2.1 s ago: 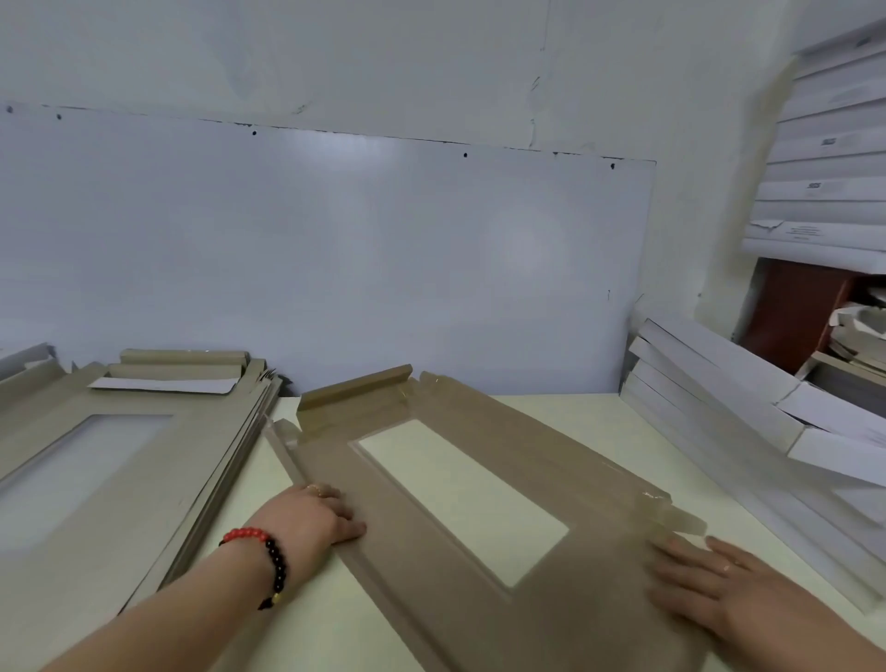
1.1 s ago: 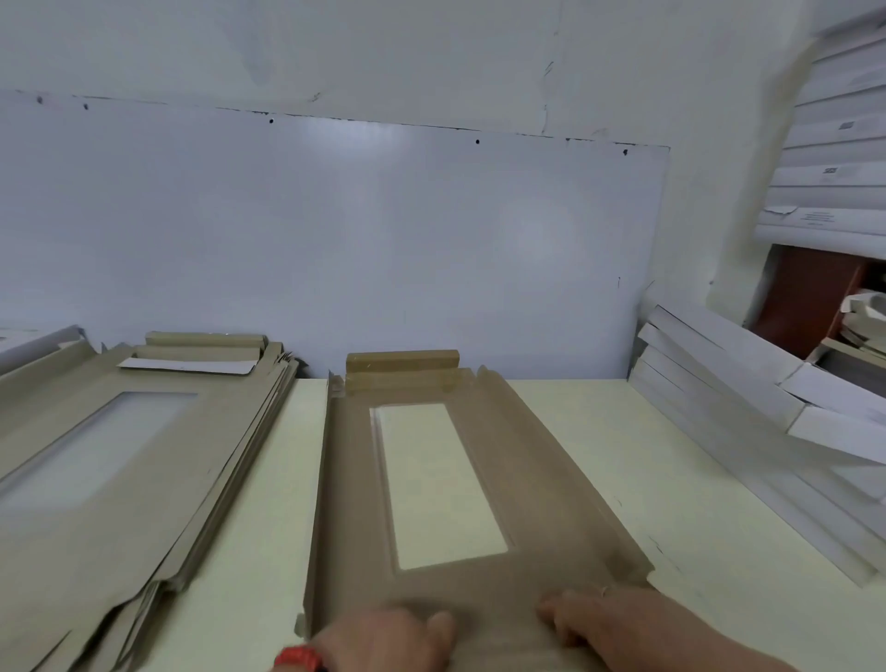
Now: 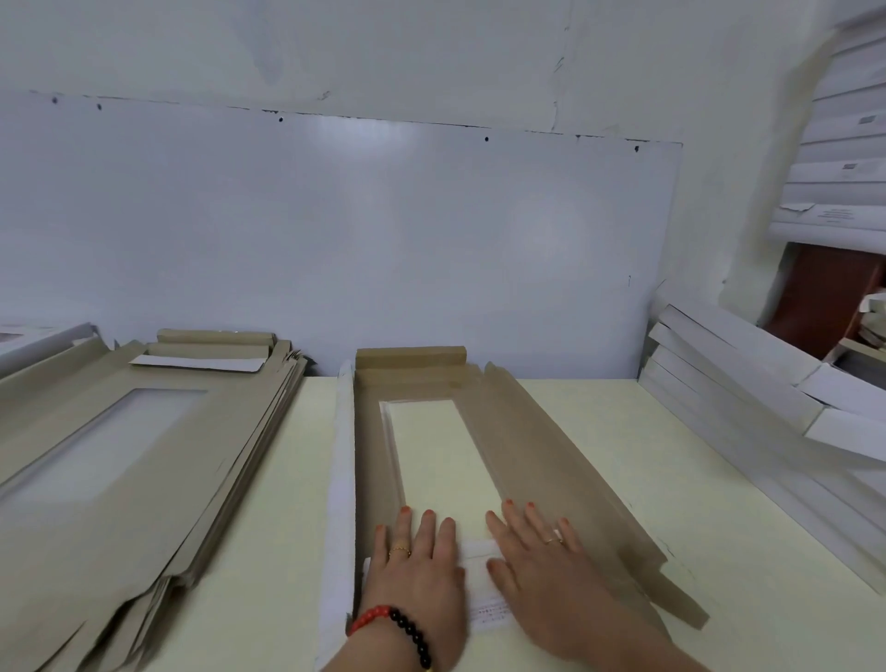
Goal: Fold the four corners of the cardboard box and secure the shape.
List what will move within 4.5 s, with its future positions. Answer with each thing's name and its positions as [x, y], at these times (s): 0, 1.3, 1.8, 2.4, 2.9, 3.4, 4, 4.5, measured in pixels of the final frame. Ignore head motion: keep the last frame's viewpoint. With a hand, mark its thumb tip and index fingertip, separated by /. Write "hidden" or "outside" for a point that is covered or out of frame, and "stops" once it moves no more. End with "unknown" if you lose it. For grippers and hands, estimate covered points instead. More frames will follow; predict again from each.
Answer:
left hand: [455, 558]/[446, 505] [490, 613]/[439, 577] unknown
right hand: [493, 553]/[489, 504] [520, 661]/[517, 596] unknown

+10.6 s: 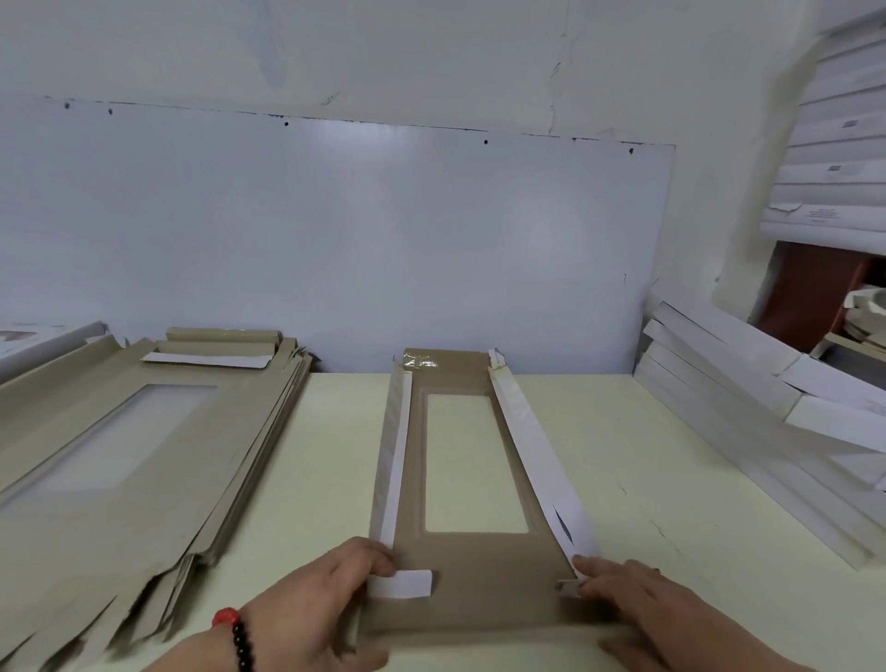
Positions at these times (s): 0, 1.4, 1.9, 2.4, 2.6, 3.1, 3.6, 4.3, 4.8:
left hand: [380, 617]/[384, 587] [391, 550]/[380, 524] [409, 579]/[395, 599] [465, 570]/[471, 557] [465, 565]/[465, 554] [398, 556]/[408, 539] [398, 571]/[411, 543] [420, 577]/[431, 554] [410, 567]/[426, 550]
right hand: [598, 619]/[565, 594] [600, 581]/[580, 541] [565, 587]/[556, 571] [521, 583]/[528, 599] [504, 593]/[527, 604] [544, 573]/[547, 559] [473, 576]/[479, 550] [475, 569]/[474, 556] [538, 571]/[555, 572]

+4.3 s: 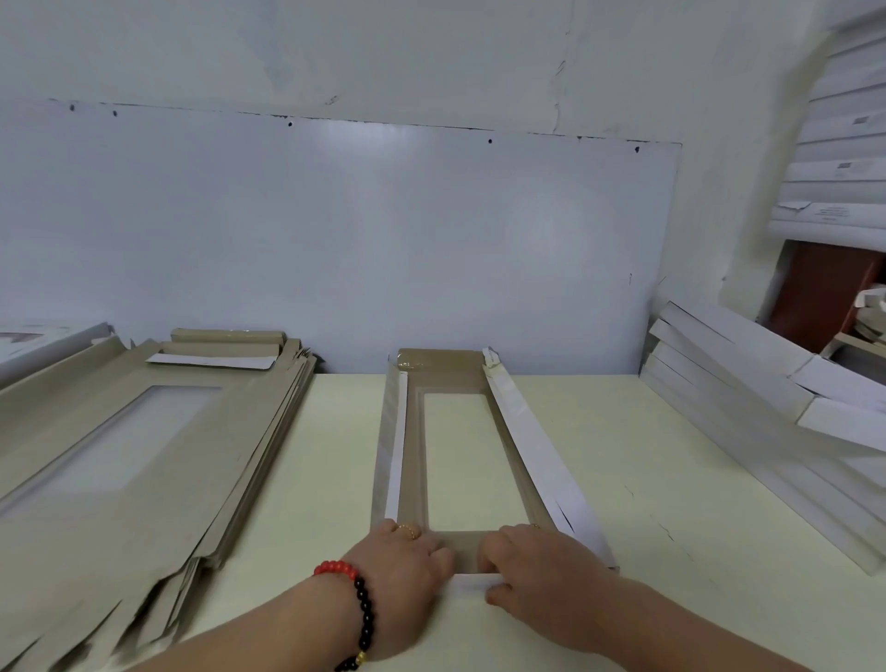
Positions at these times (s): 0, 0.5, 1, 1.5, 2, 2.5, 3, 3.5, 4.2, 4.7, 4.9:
brown and white cardboard box with window: [467, 457] [466, 457] [467, 459] [466, 460] [467, 460] [463, 460] [476, 462] [486, 463] stops
left hand: [426, 580]/[438, 557] [416, 570]/[432, 553] [531, 577]/[531, 557] [528, 585]/[552, 561] [527, 588]/[542, 569] [513, 597]/[520, 587] [405, 565]/[419, 574] [448, 554]/[468, 545] [431, 571]/[454, 593] [445, 569]/[424, 568] [442, 572]/[431, 588]
right hand: [481, 572]/[480, 559] [546, 575]/[563, 576] [586, 501]/[543, 480] [579, 522]/[526, 506] [533, 475]/[498, 465] [509, 537]/[495, 547] [528, 577]/[514, 565] [487, 604]/[483, 591] [486, 605]/[457, 579] [478, 610]/[440, 584] [479, 608]/[444, 582]

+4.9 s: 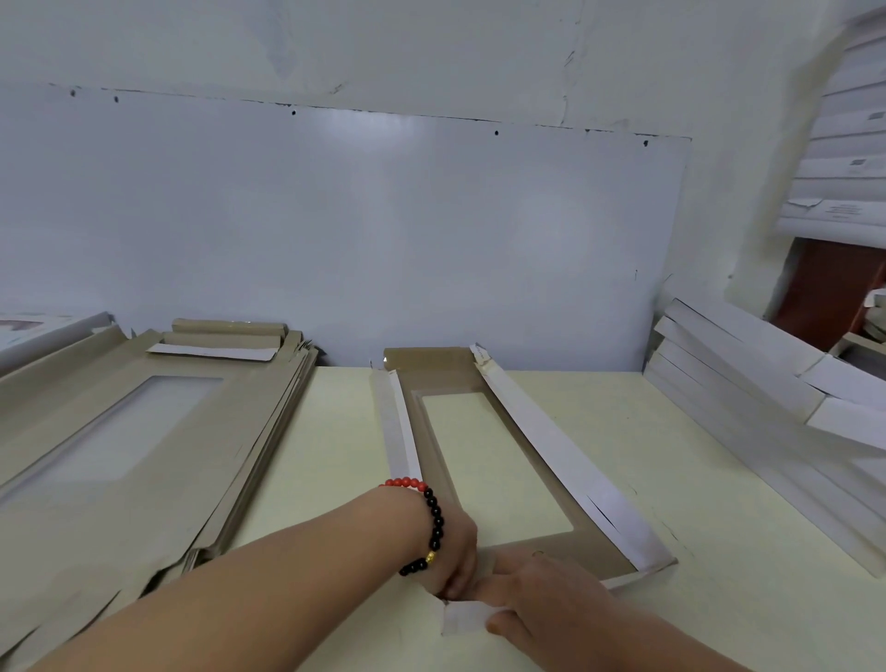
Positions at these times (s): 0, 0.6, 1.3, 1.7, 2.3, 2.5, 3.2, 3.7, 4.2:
left hand: [443, 568]/[431, 584] [429, 549]/[408, 545] [468, 579]/[443, 584] [422, 590]/[428, 578] [466, 594]/[478, 560] [470, 604]/[477, 566] [517, 646]/[491, 561] [518, 652]/[476, 582] outside
right hand: [479, 605]/[445, 577] [483, 604]/[448, 574] [475, 601]/[461, 580] [521, 595]/[512, 587] [483, 586]/[501, 604] [540, 501]/[492, 502] [520, 494]/[516, 509] [501, 579]/[527, 584] [510, 600]/[522, 614]

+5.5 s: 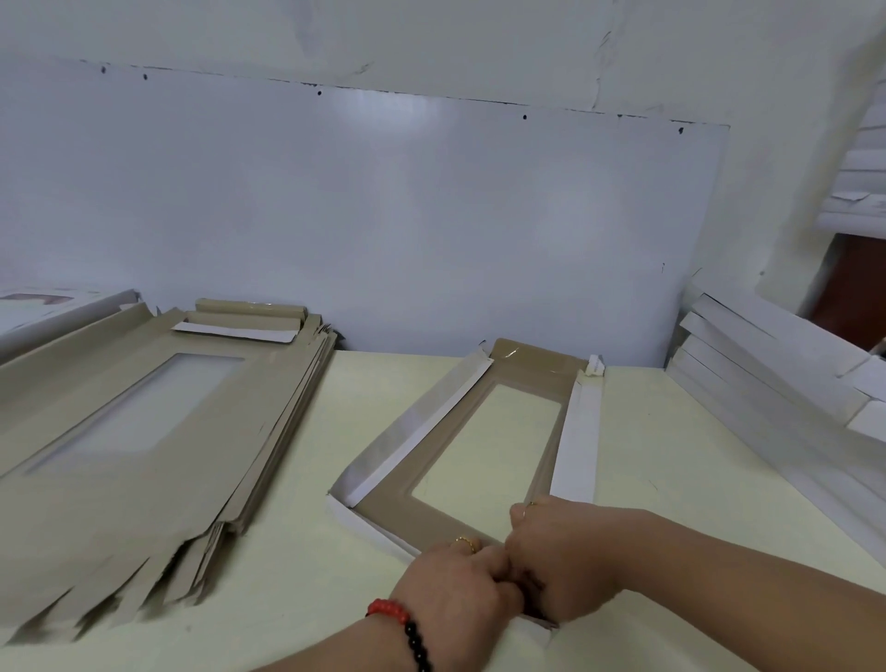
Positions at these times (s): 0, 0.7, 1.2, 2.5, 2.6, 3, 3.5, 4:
brown and white cardboard box with window: [496, 453] [501, 453] [502, 456] [508, 451] [509, 452] [526, 463] [508, 446] [521, 466]
left hand: [512, 616]/[530, 621] [506, 645]/[528, 636] [525, 664]/[525, 633] [493, 614]/[489, 597] [480, 579]/[483, 560] [460, 546]/[457, 543] [375, 471]/[394, 463] [459, 525]/[495, 528]
right hand: [525, 585]/[552, 588] [544, 606]/[539, 612] [545, 604]/[557, 604] [562, 531]/[539, 533] [540, 530]/[523, 530] [542, 532]/[544, 530] [610, 511]/[608, 513] [569, 533]/[550, 531]

